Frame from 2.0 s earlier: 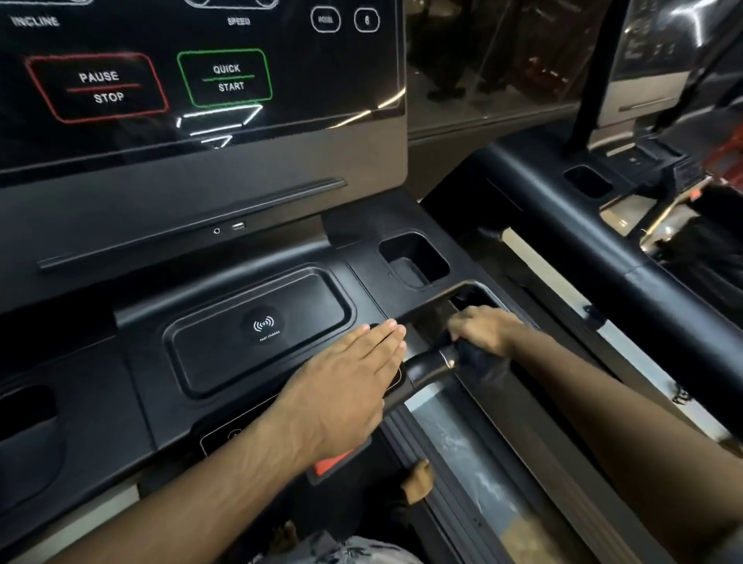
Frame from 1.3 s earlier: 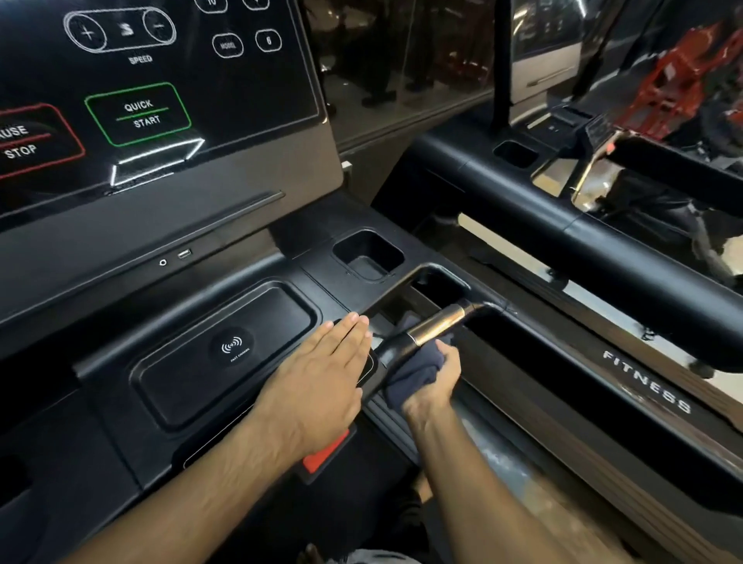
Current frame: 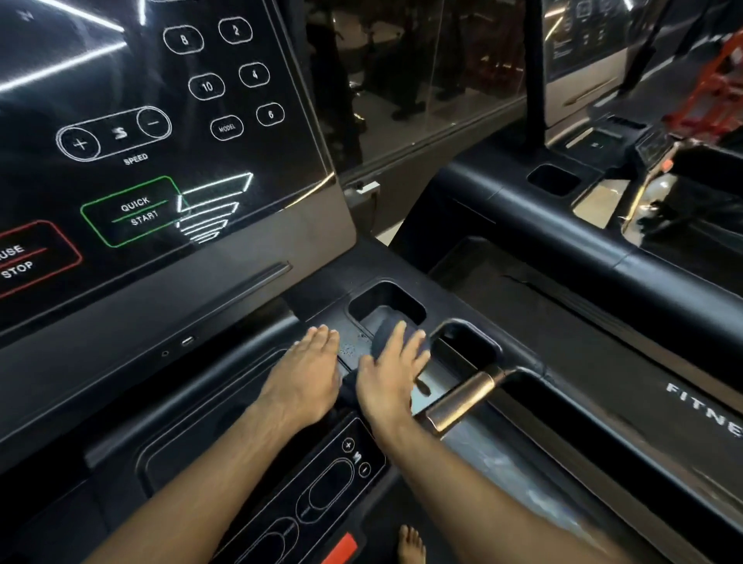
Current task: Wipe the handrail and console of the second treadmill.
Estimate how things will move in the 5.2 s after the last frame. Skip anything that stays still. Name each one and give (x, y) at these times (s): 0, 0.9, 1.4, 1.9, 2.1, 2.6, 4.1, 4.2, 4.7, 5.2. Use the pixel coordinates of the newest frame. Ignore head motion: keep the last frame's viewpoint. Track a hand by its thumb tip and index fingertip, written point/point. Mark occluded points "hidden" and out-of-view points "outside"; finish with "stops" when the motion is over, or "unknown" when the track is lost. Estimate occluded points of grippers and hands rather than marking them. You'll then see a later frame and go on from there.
dark blue cloth with green patch: (392, 344) (356, 318) (387, 325) (421, 313) (438, 299) (413, 281) (356, 228) (339, 236) (361, 232) (385, 250)
left hand: (336, 356)/(334, 321) (298, 354)/(293, 314) (319, 351)/(310, 313) (337, 347)/(324, 310) (343, 341)/(329, 305) (355, 317)/(336, 287) (361, 291)/(336, 274) (361, 290)/(338, 272) (363, 290)/(343, 267) (366, 285)/(345, 266)
right hand: (364, 358)/(395, 324) (301, 337)/(298, 302) (363, 335)/(380, 303) (400, 321)/(429, 297) (419, 306)/(452, 291) (387, 273)/(397, 252) (321, 243)/(308, 228) (322, 241)/(305, 231) (339, 222)/(344, 212) (374, 239)/(376, 226)

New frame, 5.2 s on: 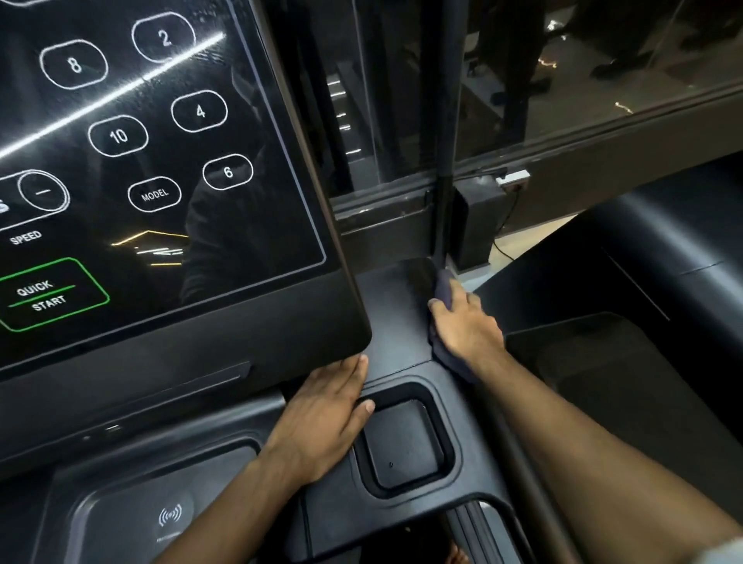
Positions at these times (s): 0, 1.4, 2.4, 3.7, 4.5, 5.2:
dark blue cloth with green patch: (447, 326) (430, 461) (400, 473) (424, 463) (391, 479) (439, 396)
left hand: (371, 401)/(366, 349) (344, 452)/(343, 385) (328, 434)/(330, 384) (324, 446)/(327, 396) (330, 442)/(333, 392) (327, 447)/(331, 394)
right hand: (433, 309)/(449, 285) (432, 518)/(399, 462) (435, 473)/(416, 464) (406, 485)/(404, 478) (437, 481)/(399, 463) (424, 463)/(403, 418)

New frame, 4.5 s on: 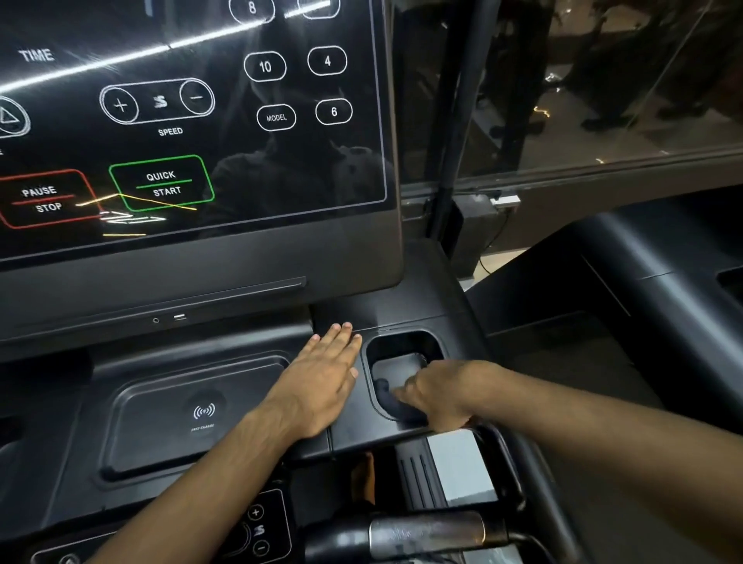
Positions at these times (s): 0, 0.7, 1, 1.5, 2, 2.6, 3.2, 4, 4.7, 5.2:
dark blue cloth with green patch: (401, 401) (442, 347) (492, 338) (459, 339) (463, 324) (458, 331) (479, 356) (498, 411) (414, 429) (350, 441)
left hand: (355, 362)/(359, 325) (354, 363)/(358, 326) (359, 362)/(364, 325) (408, 347)/(411, 312) (428, 335)/(429, 303) (441, 329)/(442, 299) (452, 354)/(452, 318) (443, 380)/(455, 344) (402, 384)/(426, 351) (373, 393)/(410, 353)
right hand: (441, 402)/(406, 392) (425, 399)/(408, 365) (439, 350)/(436, 328) (430, 351)/(455, 314) (448, 287)/(457, 270) (450, 292)/(457, 273) (471, 332)/(484, 308) (460, 415)/(512, 372) (423, 427)/(445, 430) (388, 428)/(404, 421)

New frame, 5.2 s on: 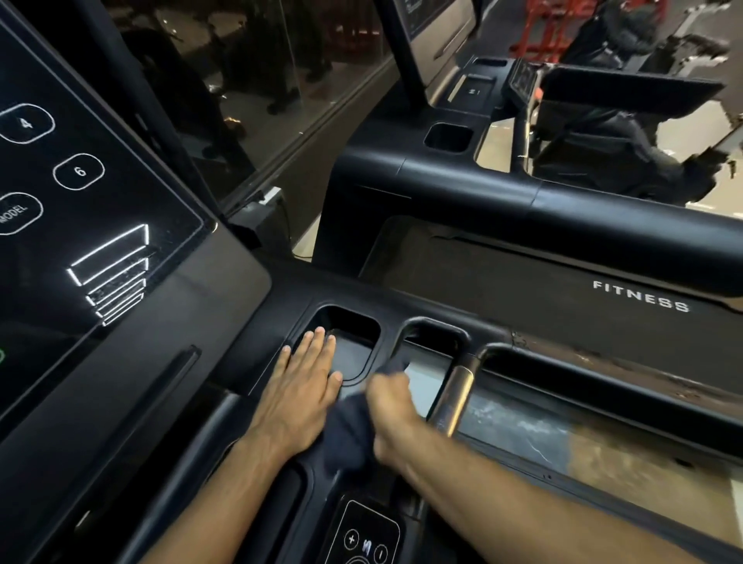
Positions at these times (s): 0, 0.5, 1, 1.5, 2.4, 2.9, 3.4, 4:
dark blue cloth with green patch: (352, 428) (391, 358) (384, 349) (402, 296) (405, 294) (460, 306) (499, 331) (527, 349)
left hand: (335, 372)/(328, 327) (337, 368)/(316, 320) (337, 355)/(320, 314) (345, 336)/(328, 298) (382, 295)/(356, 275) (412, 302)/(390, 281) (433, 313)/(419, 287) (456, 323)/(443, 294)
right hand: (366, 386)/(369, 375) (424, 332)/(417, 334) (390, 325)/(402, 303) (381, 312)/(379, 278) (380, 289)/(373, 281) (422, 293)/(422, 288) (466, 293)/(468, 299) (499, 303)/(496, 298)

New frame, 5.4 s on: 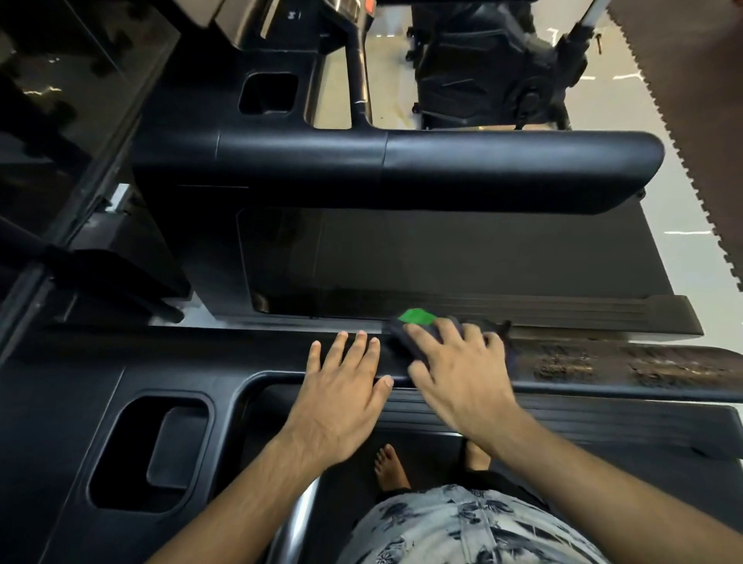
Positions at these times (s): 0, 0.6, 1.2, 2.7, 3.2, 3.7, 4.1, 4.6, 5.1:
dark blue cloth with green patch: (441, 340) (482, 336) (551, 341) (693, 356) (734, 362) (650, 482) (718, 400) (595, 418) (641, 409)
left hand: (388, 373)/(375, 332) (414, 374)/(402, 334) (453, 374)/(438, 334) (578, 382)/(560, 339) (632, 389)/(615, 345) (673, 402)/(670, 359) (659, 385)/(666, 364) (657, 393)/(660, 367) (647, 386)/(649, 364)
right hand: (423, 346)/(424, 320) (455, 337)/(455, 316) (516, 326)/(517, 316) (644, 335)/(640, 322) outside/(737, 332) (657, 480)/(685, 468) (729, 397)/outside (626, 422)/(655, 420) (668, 407)/(696, 416)

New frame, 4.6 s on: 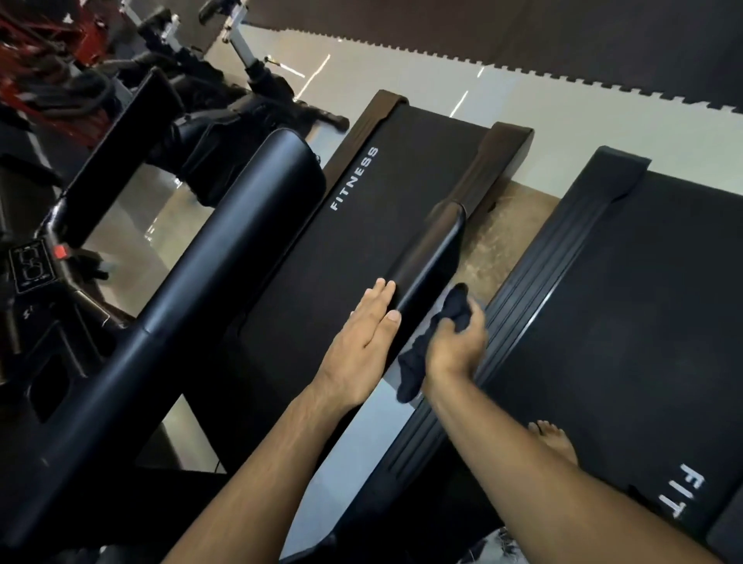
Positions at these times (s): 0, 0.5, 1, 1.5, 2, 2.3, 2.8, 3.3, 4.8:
dark blue cloth with green patch: (430, 340) (420, 316) (412, 322) (380, 360) (352, 404) (342, 420) (331, 452) (313, 484) (341, 454)
left hand: (393, 311)/(392, 283) (383, 315)/(386, 288) (366, 335)/(373, 312) (339, 365)/(353, 340) (315, 392)/(332, 369) (295, 411)/(317, 388) (282, 443)/(301, 411) (234, 500)/(262, 467) (281, 456)/(286, 421)
right hand: (445, 320)/(462, 292) (426, 299)/(453, 278) (426, 313)/(450, 297) (402, 340)/(427, 325) (370, 381)/(397, 367) (361, 401)/(387, 385) (343, 434)/(368, 420) (322, 466)/(341, 454) (361, 419)/(333, 413)

